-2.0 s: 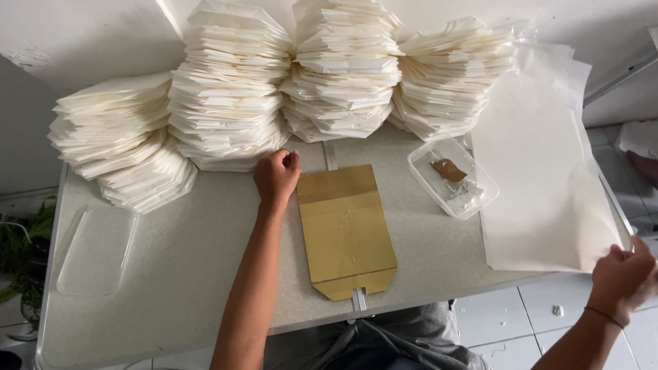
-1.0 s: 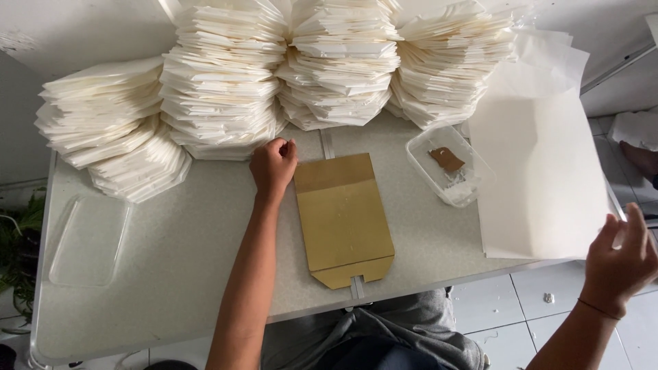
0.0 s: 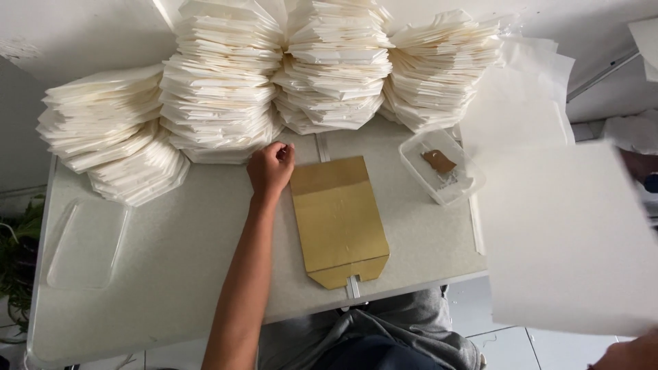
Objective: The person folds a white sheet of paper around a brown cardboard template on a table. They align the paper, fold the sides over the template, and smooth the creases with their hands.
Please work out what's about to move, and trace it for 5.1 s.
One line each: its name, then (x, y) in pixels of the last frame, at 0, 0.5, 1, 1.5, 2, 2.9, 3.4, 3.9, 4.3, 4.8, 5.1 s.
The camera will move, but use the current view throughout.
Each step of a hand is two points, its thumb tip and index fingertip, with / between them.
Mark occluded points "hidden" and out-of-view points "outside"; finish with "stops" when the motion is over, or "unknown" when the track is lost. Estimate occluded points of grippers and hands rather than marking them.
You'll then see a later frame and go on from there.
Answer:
white paper sheet: (518, 239) (488, 292) (439, 335) (360, 316) (264, 293) (240, 303) (278, 274) (312, 265) (317, 264) (316, 259) (317, 258)
brown cardboard template: (338, 220) (338, 220) (331, 223) (222, 222) (3, 305) (175, 248) (208, 248) (307, 234) (311, 235) stops
left hand: (291, 147)/(288, 152) (325, 185)/(327, 163) (324, 287)/(328, 265) (186, 285)/(191, 276) outside (157, 324)/(169, 329) (183, 339)/(189, 313) (294, 289)/(300, 278) (299, 289)/(277, 256) (300, 294)/(277, 256) (296, 288)/(277, 253)

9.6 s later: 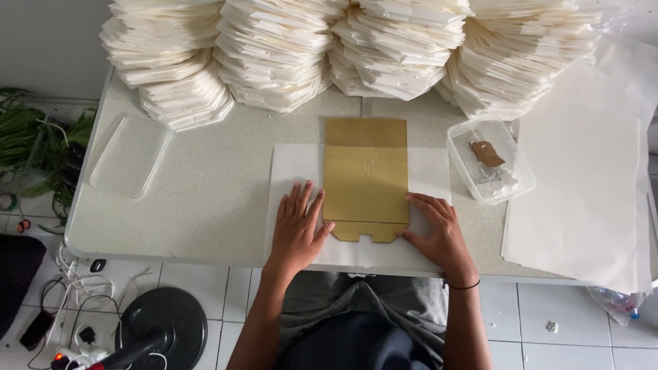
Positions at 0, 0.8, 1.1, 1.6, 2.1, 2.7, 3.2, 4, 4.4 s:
left hand: (334, 225)/(323, 194) (333, 223)/(323, 192) (343, 233)/(323, 192) (344, 233)/(323, 193) (330, 226)/(316, 193) (341, 235)/(324, 203) stops
right hand: (399, 234)/(408, 199) (397, 233)/(406, 198) (394, 238)/(407, 199) (394, 239)/(406, 199) (404, 235)/(415, 202) (388, 248)/(410, 210) stops

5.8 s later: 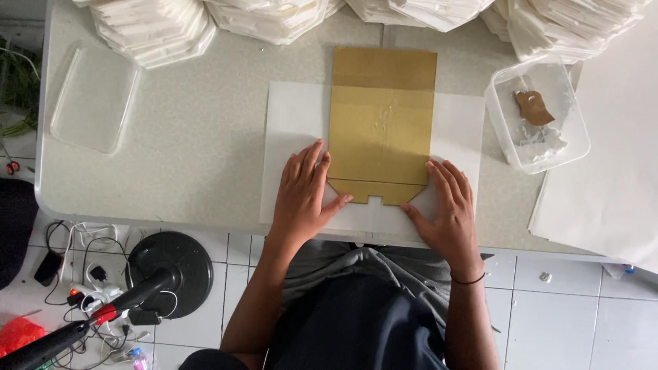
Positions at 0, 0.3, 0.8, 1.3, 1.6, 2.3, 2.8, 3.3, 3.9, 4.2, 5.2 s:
white paper sheet: (372, 160) (372, 160) (372, 160) (372, 160) (370, 169) (400, 173) (399, 171) (399, 172) (385, 173) (397, 173) (409, 161)
brown cardboard template: (381, 124) (381, 123) (381, 127) (392, 135) stops
left hand: (352, 196)/(330, 157) (351, 195)/(329, 155) (350, 197)/(329, 156) (290, 186)/(253, 160) (295, 184)/(255, 155) (344, 207)/(352, 186) (352, 163)/(353, 116) (363, 172)/(368, 130) (363, 176)/(373, 133) (357, 169)/(366, 121) (358, 167)/(365, 117)
right hand: (402, 205)/(428, 163) (401, 204)/(427, 162) (401, 208)/(425, 166) (454, 201)/(499, 174) (459, 199)/(499, 171) (449, 198)/(493, 167) (451, 189)/(481, 162) (446, 189)/(502, 156) (465, 158)/(474, 129) (482, 157)/(480, 116) (399, 211)/(432, 144)

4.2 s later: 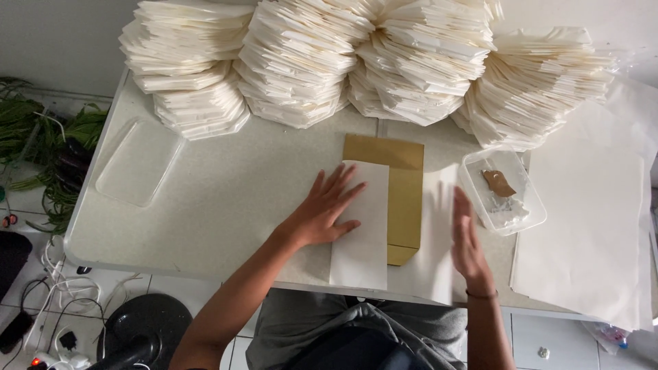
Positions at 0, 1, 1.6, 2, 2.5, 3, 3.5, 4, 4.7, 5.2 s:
white paper sheet: (393, 228) (403, 218) (404, 219) (381, 217) (379, 221) (380, 221) (371, 220) stops
left hand: (359, 223)/(367, 184) (359, 222)/(366, 181) (384, 285)/(374, 247) (335, 248)/(315, 229) (361, 242)/(336, 200) (363, 245)/(344, 205) (354, 244)/(336, 203) stops
right hand: (461, 214)/(457, 183) (395, 263)/(421, 204) (396, 262)/(419, 206) (395, 262)/(422, 207) (398, 256)/(424, 208) (403, 247)/(427, 207) (394, 248)/(415, 208) stops

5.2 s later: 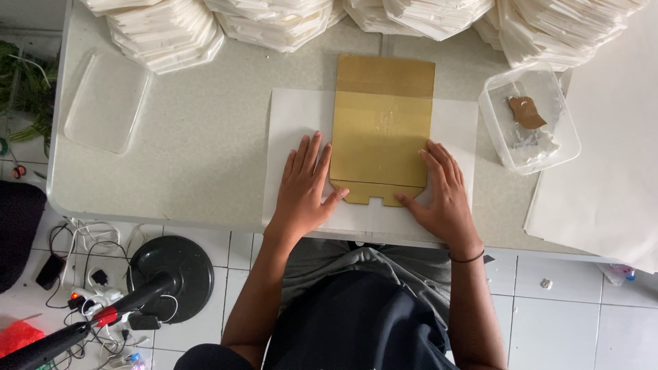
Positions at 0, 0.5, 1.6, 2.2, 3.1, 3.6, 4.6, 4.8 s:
white paper sheet: (371, 165) (371, 165) (371, 165) (369, 166) (401, 167) (399, 166) (401, 165) (392, 166)
left hand: (347, 190)/(330, 146) (348, 190)/(330, 145) (338, 179)/(315, 134) (295, 169)/(257, 143) (359, 159)/(362, 124) (363, 166)/(369, 130) (366, 174)/(376, 135) (368, 174)/(379, 136)
right hand: (396, 195)/(421, 151) (396, 194)/(420, 151) (418, 185)/(447, 148) (451, 192)/(494, 172) (456, 189)/(490, 166) (406, 187)/(418, 145) (447, 161)/(484, 141) (457, 161)/(486, 134)

